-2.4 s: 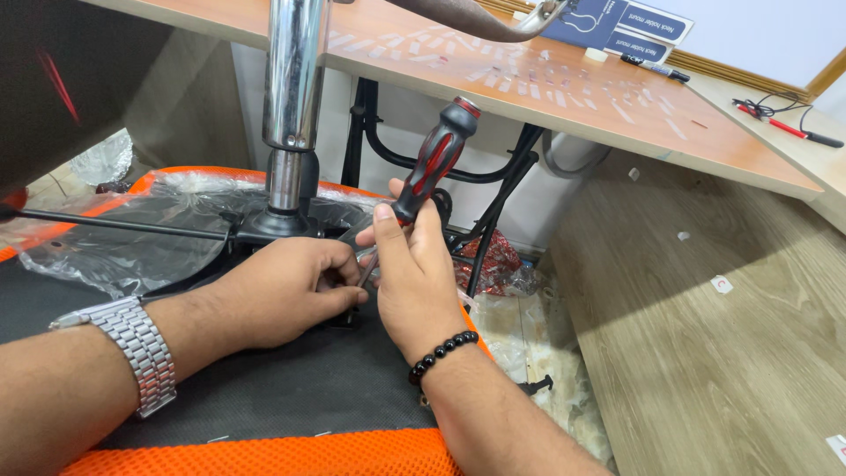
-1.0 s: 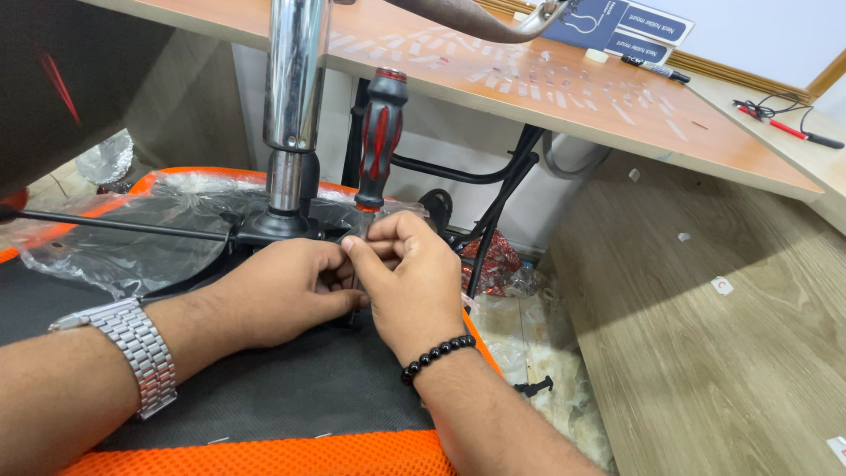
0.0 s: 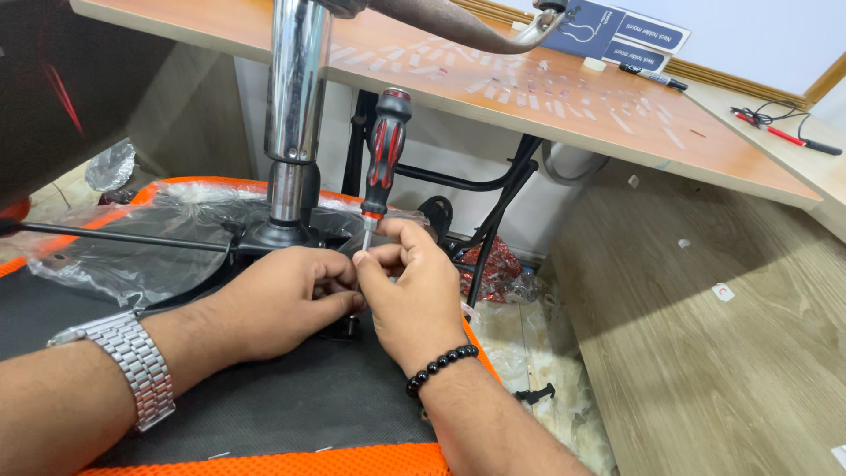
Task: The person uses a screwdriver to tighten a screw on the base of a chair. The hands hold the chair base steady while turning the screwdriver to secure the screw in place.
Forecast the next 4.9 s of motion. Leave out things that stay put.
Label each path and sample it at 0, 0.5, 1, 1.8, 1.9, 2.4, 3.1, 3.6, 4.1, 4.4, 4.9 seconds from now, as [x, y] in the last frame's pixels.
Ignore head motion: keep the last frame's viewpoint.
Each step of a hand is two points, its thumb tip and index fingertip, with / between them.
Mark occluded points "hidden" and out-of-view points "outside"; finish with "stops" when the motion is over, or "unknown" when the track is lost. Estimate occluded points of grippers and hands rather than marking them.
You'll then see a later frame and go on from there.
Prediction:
red and black screwdriver: [377, 197] [374, 198] [374, 196] [397, 204] [399, 203] [415, 208] [395, 202] [397, 201] [400, 201] [413, 206] [409, 203]
left hand: [365, 304]/[360, 302] [364, 294]/[378, 290] [362, 291]/[354, 288] [369, 289]/[372, 277] [367, 290]/[376, 281] [369, 291]/[373, 284] [375, 294]/[360, 289] [375, 303]/[363, 294] [366, 303]/[358, 300] stops
right hand: [363, 259]/[373, 234] [353, 256]/[354, 240] [349, 257]/[350, 242] [355, 253]/[357, 227] [358, 252]/[359, 228] [363, 253]/[378, 215] [365, 245]/[381, 205] [368, 247]/[398, 205] [370, 244]/[390, 204] [367, 246]/[392, 201] [368, 247]/[388, 214]

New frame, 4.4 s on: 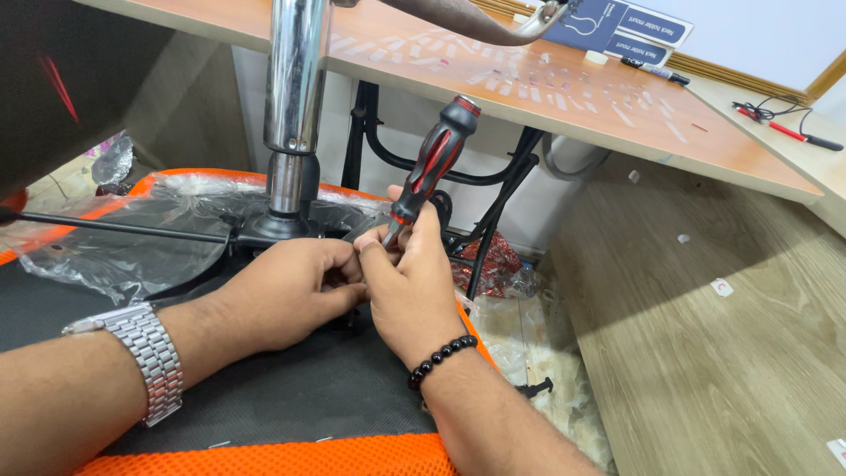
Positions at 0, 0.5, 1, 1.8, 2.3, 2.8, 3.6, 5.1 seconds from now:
left hand: [372, 295]/[353, 291] [373, 295]/[355, 292] [372, 302]/[356, 299] [369, 299]/[345, 297] [370, 299]/[368, 298] [366, 301]/[348, 307] [375, 299]/[357, 295] [359, 322]/[366, 304]
right hand: [366, 238]/[392, 194] [368, 240]/[388, 207] [360, 244]/[390, 196] [369, 239]/[389, 194] [369, 240]/[390, 198] [367, 238]/[390, 196] [392, 210]/[389, 200] [368, 196]/[401, 204]

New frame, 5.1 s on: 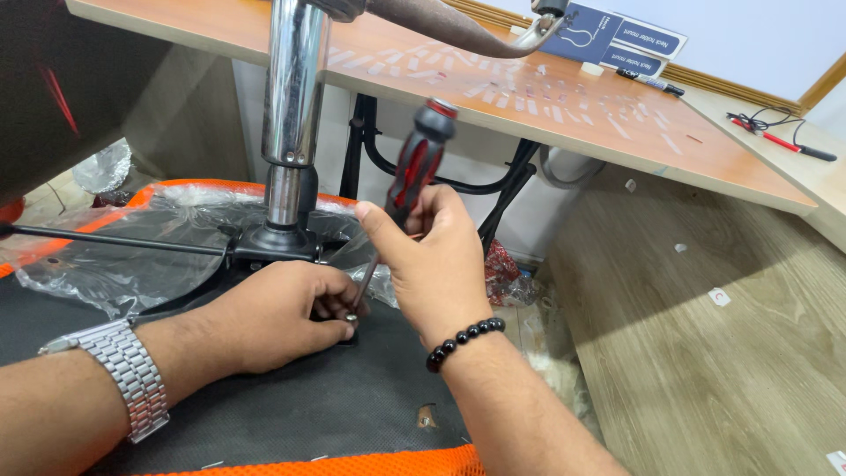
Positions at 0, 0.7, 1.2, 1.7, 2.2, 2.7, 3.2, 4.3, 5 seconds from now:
red and black screwdriver: [402, 202] [420, 204] [404, 202] [403, 204] [399, 200] [401, 200] [390, 199] [417, 209] [405, 205]
left hand: [356, 334]/[363, 315] [360, 332]/[339, 325] [357, 343]/[341, 325] [356, 342]/[334, 332] [357, 335]/[332, 325] [362, 340]/[328, 329] [358, 343]/[330, 330] [356, 343]/[342, 325] [357, 344]/[338, 331]
right hand: [365, 208]/[398, 216] [401, 206]/[400, 184] [389, 211]/[386, 197] [385, 216]/[375, 201] [382, 214]/[380, 199] [390, 212]/[381, 203] [385, 213]/[371, 208] [412, 224]/[395, 205] [372, 219]/[385, 210]

